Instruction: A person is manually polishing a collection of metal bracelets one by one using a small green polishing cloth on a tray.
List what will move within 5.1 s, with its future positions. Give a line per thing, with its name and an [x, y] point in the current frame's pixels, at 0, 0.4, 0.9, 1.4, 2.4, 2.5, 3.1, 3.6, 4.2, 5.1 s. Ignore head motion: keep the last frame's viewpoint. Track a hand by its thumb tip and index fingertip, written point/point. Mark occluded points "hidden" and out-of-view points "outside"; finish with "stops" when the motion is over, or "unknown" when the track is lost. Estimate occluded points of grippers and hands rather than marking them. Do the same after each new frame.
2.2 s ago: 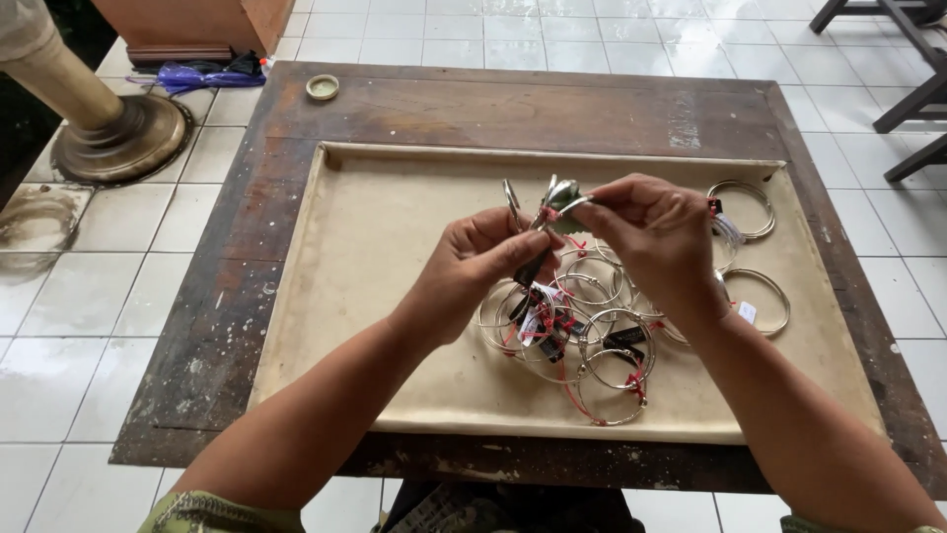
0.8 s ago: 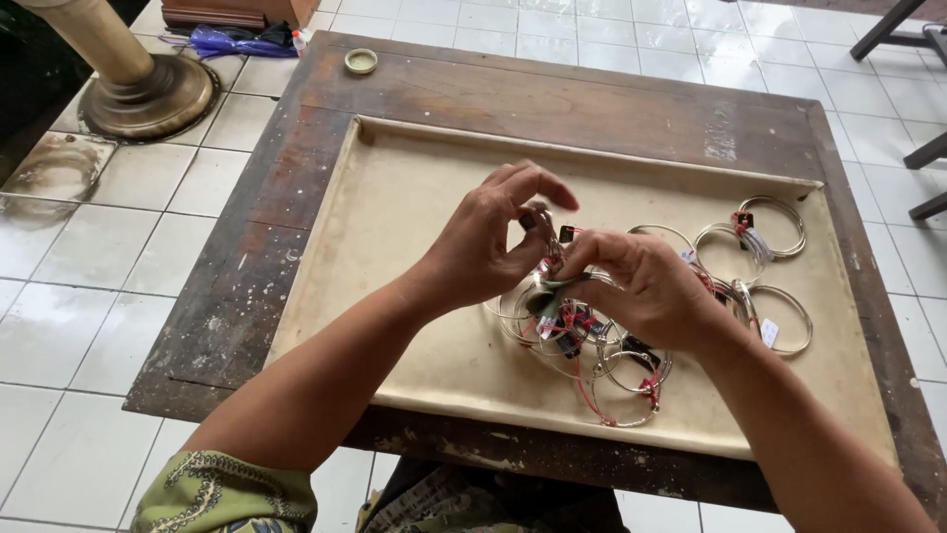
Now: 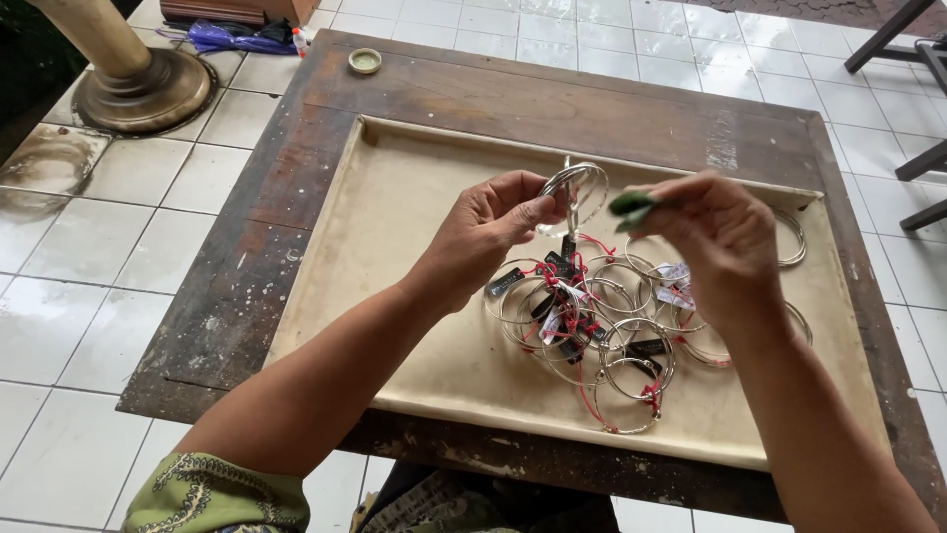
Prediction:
small green polishing cloth: [632, 207] [600, 254] [607, 251] [627, 208] [622, 241] [596, 242] [600, 239] [609, 236] [615, 226] [599, 251]
tied bunch of silver bangles: [571, 195] [580, 226] [584, 237] [586, 192] [590, 198] [583, 195] [598, 189] [598, 205] [578, 172] [581, 201]
left hand: [554, 199]/[566, 192] [582, 249]/[587, 234] [560, 216]/[584, 237] [578, 227]/[583, 217] [593, 244]/[596, 228] [594, 245]/[597, 228] [588, 241]/[588, 235] [597, 255]/[602, 253] [566, 211]/[568, 200] [566, 195]/[561, 165]
right hand: [648, 221]/[647, 211] [610, 263]/[610, 250] [622, 257]/[619, 242] [660, 198]/[638, 186] [633, 217]/[624, 196] [611, 220]/[606, 193] [619, 237]/[646, 222] [635, 216]/[652, 207] [643, 223]/[644, 207] [601, 237]/[602, 205]

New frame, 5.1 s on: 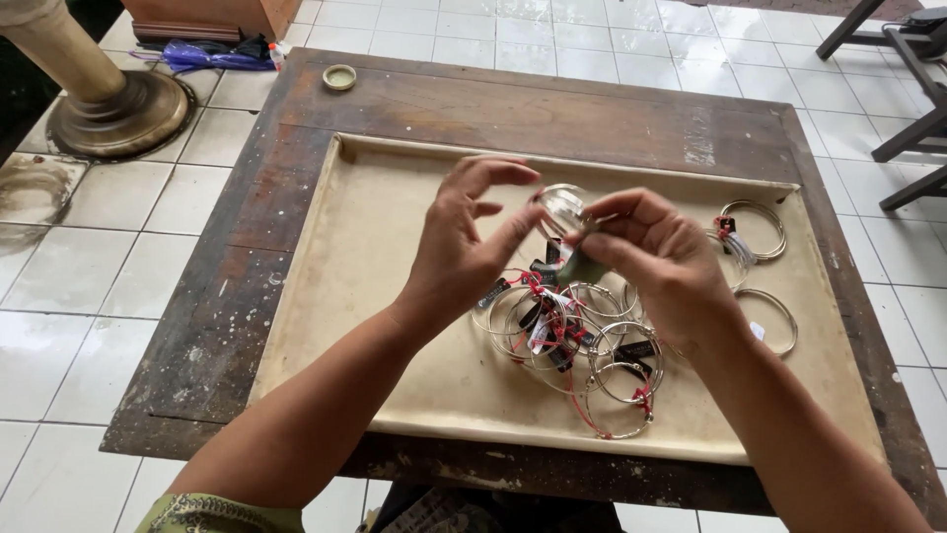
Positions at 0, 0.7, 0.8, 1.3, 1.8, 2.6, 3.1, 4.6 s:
small green polishing cloth: [580, 262] [586, 229] [581, 229] [545, 263] [547, 256] [539, 275] [563, 273] [604, 273]
tied bunch of silver bangles: [559, 213] [522, 200] [529, 208] [533, 204] [549, 204] [550, 204] [541, 225] [579, 250]
left hand: [543, 209]/[537, 179] [544, 202]/[550, 194] [558, 211]/[564, 198] [540, 207]/[555, 191] [546, 211]/[552, 210] [559, 223]/[562, 228] [507, 178]/[501, 176] [548, 233]/[567, 250]
right hand: [581, 249]/[581, 216] [601, 222]/[593, 193] [606, 217]/[606, 191] [551, 253]/[554, 230] [553, 252]/[558, 243] [543, 252]/[550, 251] [574, 265]/[570, 276] [611, 275]/[609, 263]

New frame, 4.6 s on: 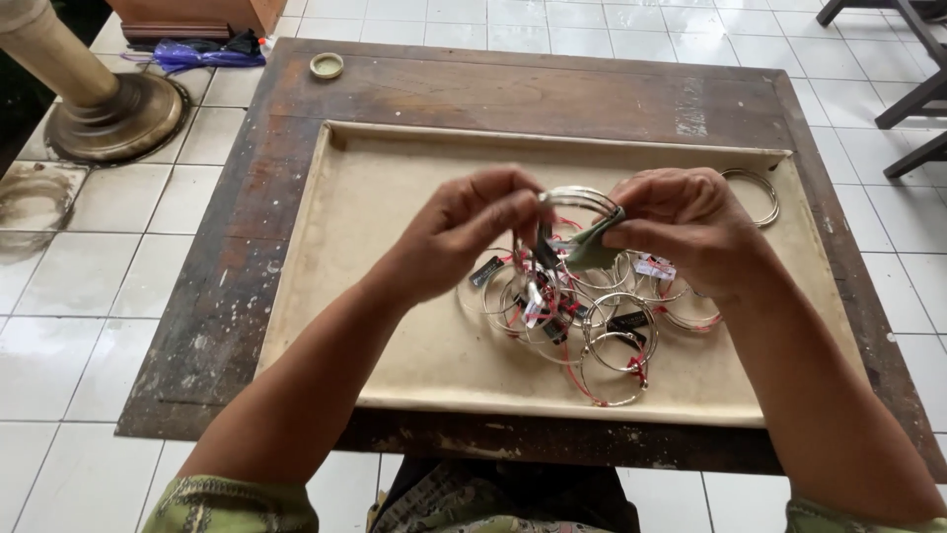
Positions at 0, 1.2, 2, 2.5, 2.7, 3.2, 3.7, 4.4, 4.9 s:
small green polishing cloth: [592, 244] [545, 409] [587, 258] [556, 257] [562, 256] [553, 278] [577, 244] [566, 254] [599, 230]
tied bunch of silver bangles: [565, 222] [541, 350] [575, 264] [569, 297] [573, 287] [571, 308] [587, 272] [589, 262] [582, 261]
left hand: [533, 205]/[552, 222] [521, 338]/[537, 316] [564, 268]/[566, 274] [566, 303]/[562, 316] [580, 327]/[578, 332] [574, 305]/[566, 319] [590, 321]/[587, 318] [578, 322]/[583, 326] [583, 303]/[572, 316]
right hand: [598, 246]/[596, 234] [563, 414]/[553, 398] [593, 240]/[591, 223] [566, 275]/[563, 264] [577, 257]/[571, 241] [574, 295]/[560, 280] [583, 240]/[567, 235] [579, 238]/[557, 234] [613, 238]/[593, 211]

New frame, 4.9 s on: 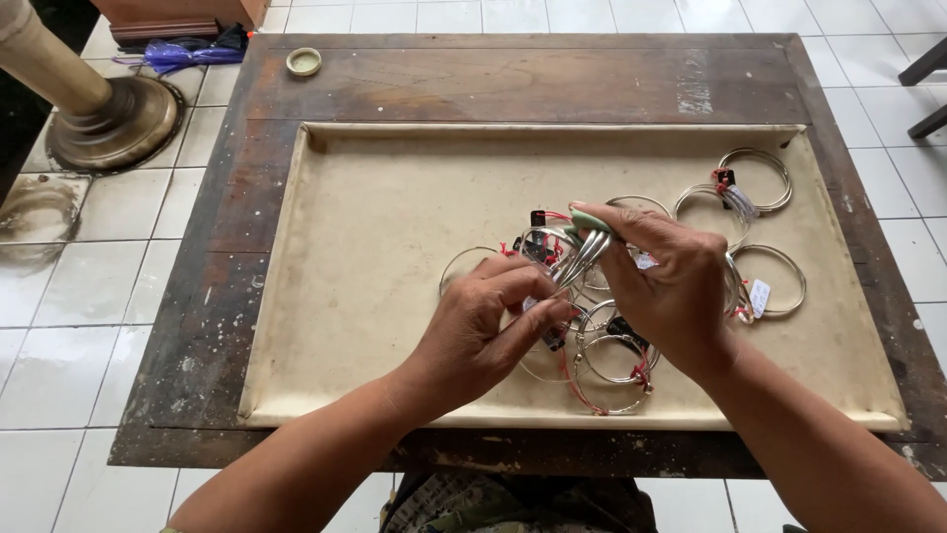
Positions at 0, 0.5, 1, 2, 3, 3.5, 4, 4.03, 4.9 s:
small green polishing cloth: [587, 225] [550, 274] [550, 247] [566, 241] [560, 288] [548, 299] [545, 305] [544, 306] [603, 246]
tied bunch of silver bangles: [570, 261] [550, 281] [588, 265] [607, 280] [524, 250] [526, 249] [524, 249] [522, 249] [510, 249]
left hand: [570, 307]/[561, 320] [550, 300]/[544, 326] [559, 307]/[564, 321] [569, 331]/[585, 325] [488, 224]/[508, 188] [534, 276]/[532, 199] [547, 285]/[527, 180] [545, 283]/[525, 182] [534, 292]/[512, 200]
right hand: [603, 233]/[581, 205] [564, 273]/[550, 256] [544, 245]/[535, 248] [572, 243]/[551, 233] [550, 312]/[549, 298] [542, 314]/[543, 314] [535, 310]/[518, 305] [535, 311]/[518, 306] [623, 209]/[555, 205]

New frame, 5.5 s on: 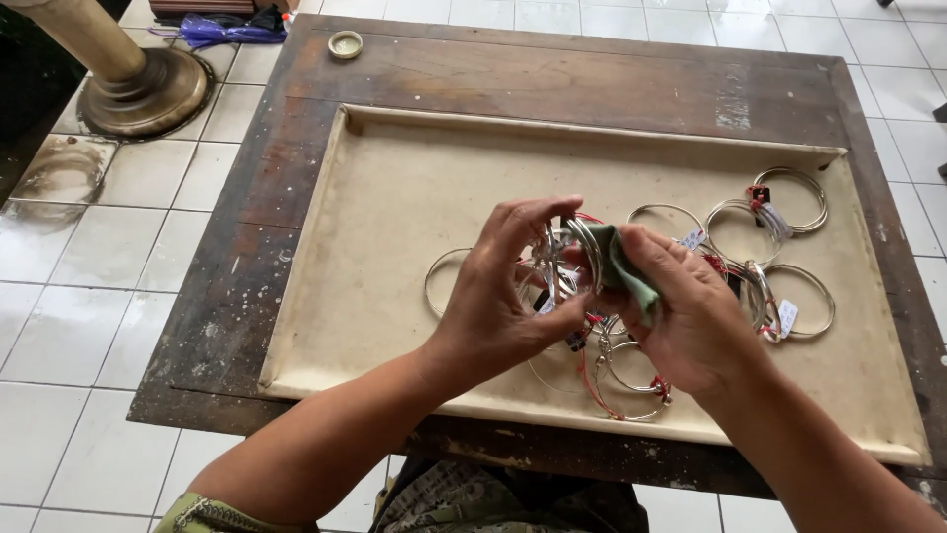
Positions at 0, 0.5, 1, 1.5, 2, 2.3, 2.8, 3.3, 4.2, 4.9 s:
small green polishing cloth: [621, 266] [577, 298] [608, 270] [608, 231] [582, 249] [587, 244] [610, 229] [598, 235] [597, 226] [579, 248]
tied bunch of silver bangles: [571, 262] [566, 268] [568, 268] [598, 287] [582, 299] [603, 285] [592, 275] [596, 281] [598, 265] [610, 271]
left hand: [588, 299]/[575, 202] [594, 323]/[587, 223] [590, 302]/[591, 229] [590, 309]/[599, 303] [595, 302]/[585, 311] [602, 324]/[599, 329] [589, 299]/[592, 290] [591, 310]/[586, 298] [590, 295]/[598, 294] [602, 320]/[595, 326]
right hand: [631, 235]/[591, 241] [600, 290]/[573, 275] [623, 267]/[606, 251] [638, 236]/[627, 226] [610, 254]/[595, 255] [600, 248]/[602, 238] [629, 226]/[633, 242] [622, 235]/[630, 244] [618, 232]/[622, 233] [600, 242]/[591, 228]

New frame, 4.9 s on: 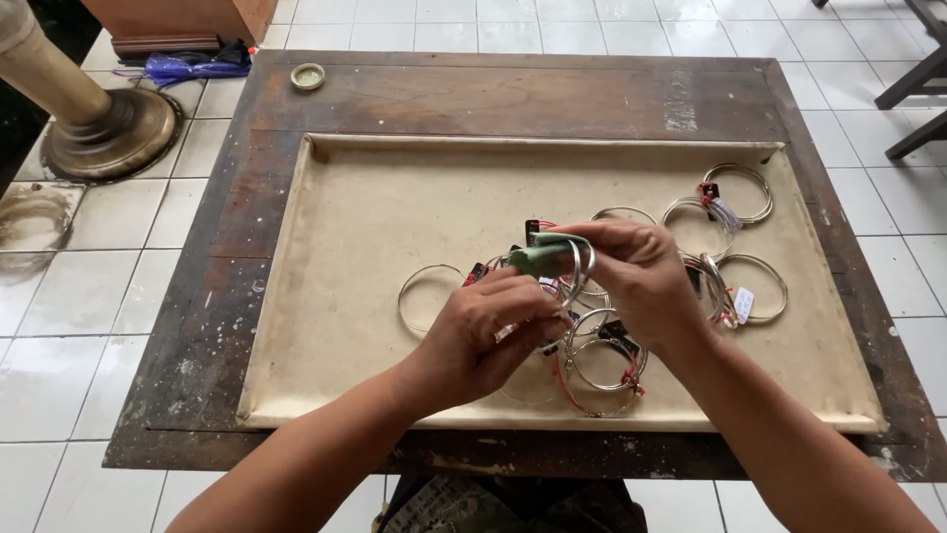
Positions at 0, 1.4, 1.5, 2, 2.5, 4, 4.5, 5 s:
small green polishing cloth: [543, 255] [550, 252] [552, 248] [564, 266] [583, 304] [535, 271] [558, 254] [547, 262]
tied bunch of silver bangles: [571, 274] [561, 280] [554, 279] [545, 263] [560, 298] [560, 301] [580, 273] [548, 288]
left hand: [565, 321]/[560, 327] [568, 319]/[571, 342] [564, 315]/[568, 333] [524, 302]/[522, 321] [548, 313]/[530, 339] [554, 309]/[554, 342] [573, 337]/[570, 355] [559, 313]/[558, 339]
right hand: [562, 247]/[552, 234] [567, 248]/[561, 240] [567, 241]/[565, 240] [568, 273]/[578, 264] [591, 308]/[592, 286] [560, 279]/[550, 266] [560, 260]/[558, 241] [572, 266]/[558, 244]

